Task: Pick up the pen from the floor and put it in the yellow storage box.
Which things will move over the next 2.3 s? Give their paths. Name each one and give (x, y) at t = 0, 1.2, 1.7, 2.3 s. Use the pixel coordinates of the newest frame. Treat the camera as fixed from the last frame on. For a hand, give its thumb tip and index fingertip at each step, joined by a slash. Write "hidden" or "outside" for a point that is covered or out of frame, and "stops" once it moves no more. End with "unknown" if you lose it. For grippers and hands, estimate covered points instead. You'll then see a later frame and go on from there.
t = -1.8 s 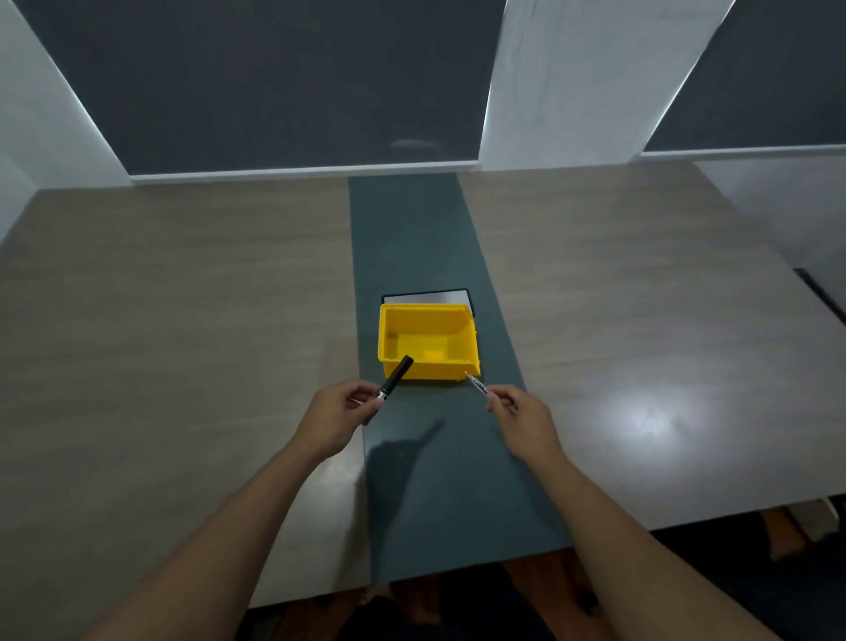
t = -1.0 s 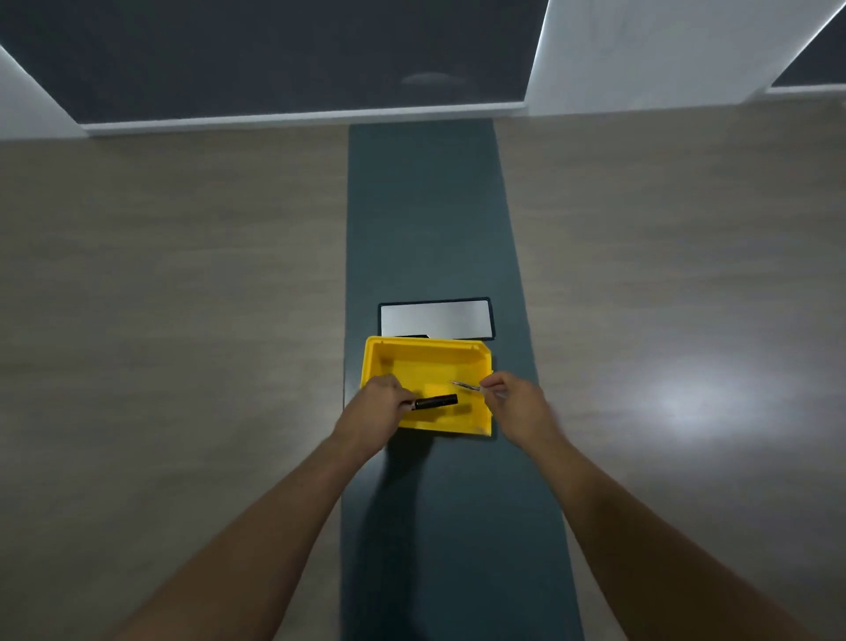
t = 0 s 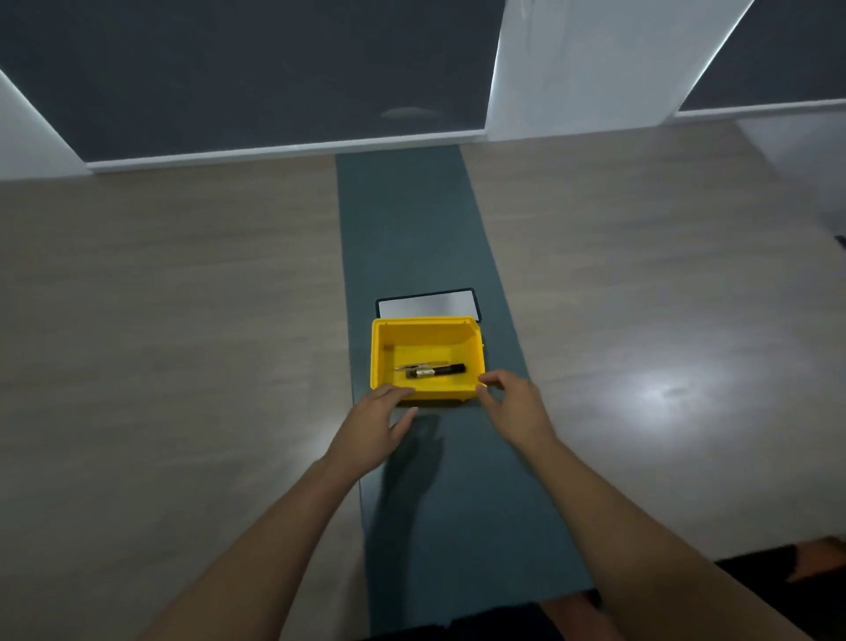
left hand: (414, 409)/(414, 388) outside outside outside
right hand: (478, 388)/(480, 382) outside outside outside

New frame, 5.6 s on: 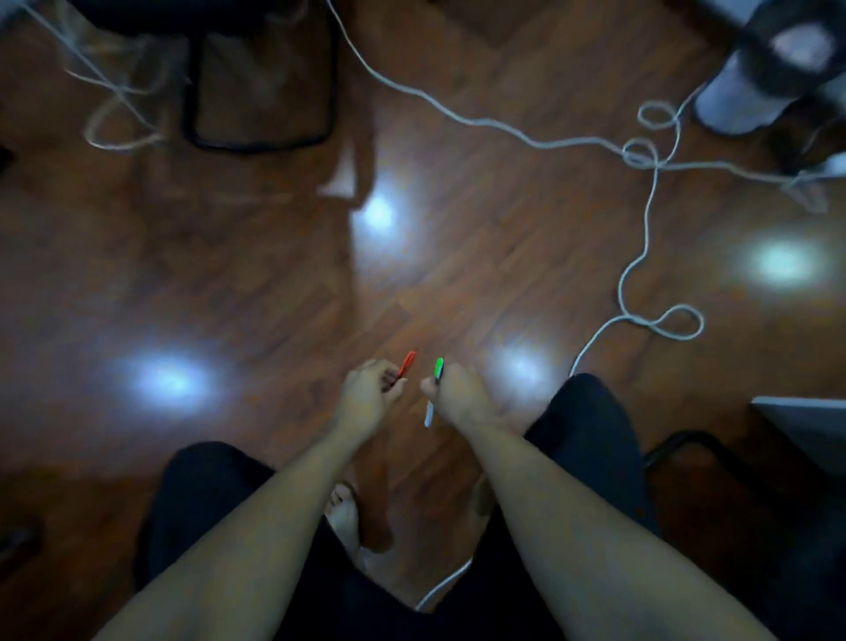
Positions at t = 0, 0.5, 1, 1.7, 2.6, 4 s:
white highlighter with green cap: (434, 391) (121, 205) hidden hidden hidden hidden
right hand: (433, 383)/(445, 380) (125, 243)/(210, 259) outside unknown

